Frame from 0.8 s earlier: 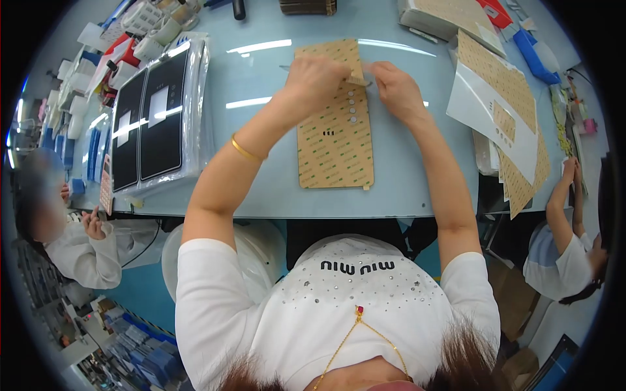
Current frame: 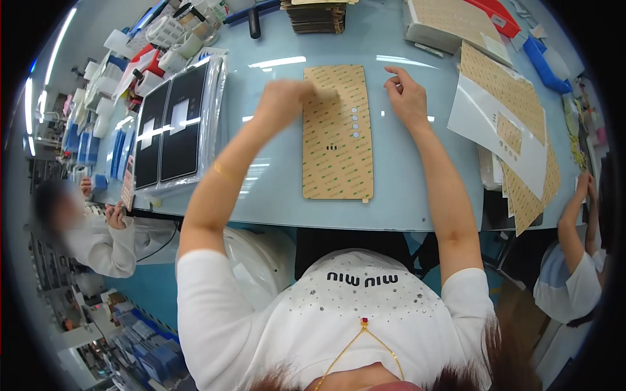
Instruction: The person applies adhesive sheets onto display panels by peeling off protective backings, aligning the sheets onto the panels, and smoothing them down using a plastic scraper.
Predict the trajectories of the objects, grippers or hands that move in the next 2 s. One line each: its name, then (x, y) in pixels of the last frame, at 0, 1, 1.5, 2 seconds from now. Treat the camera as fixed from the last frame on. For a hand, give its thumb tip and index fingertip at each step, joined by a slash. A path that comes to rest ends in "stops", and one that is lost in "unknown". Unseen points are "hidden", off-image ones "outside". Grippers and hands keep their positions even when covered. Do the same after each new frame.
grey plastic scraper card with three black dots: (319, 94) (344, 55) (253, 105) (253, 105)
left hand: (303, 95)/(308, 94) (330, 53)/(333, 51) (342, 213)/(340, 182) (344, 226)/(340, 201)
right hand: (391, 82)/(387, 69) (408, 75)/(412, 61) (368, 65)/(365, 57) (345, 55)/(349, 47)

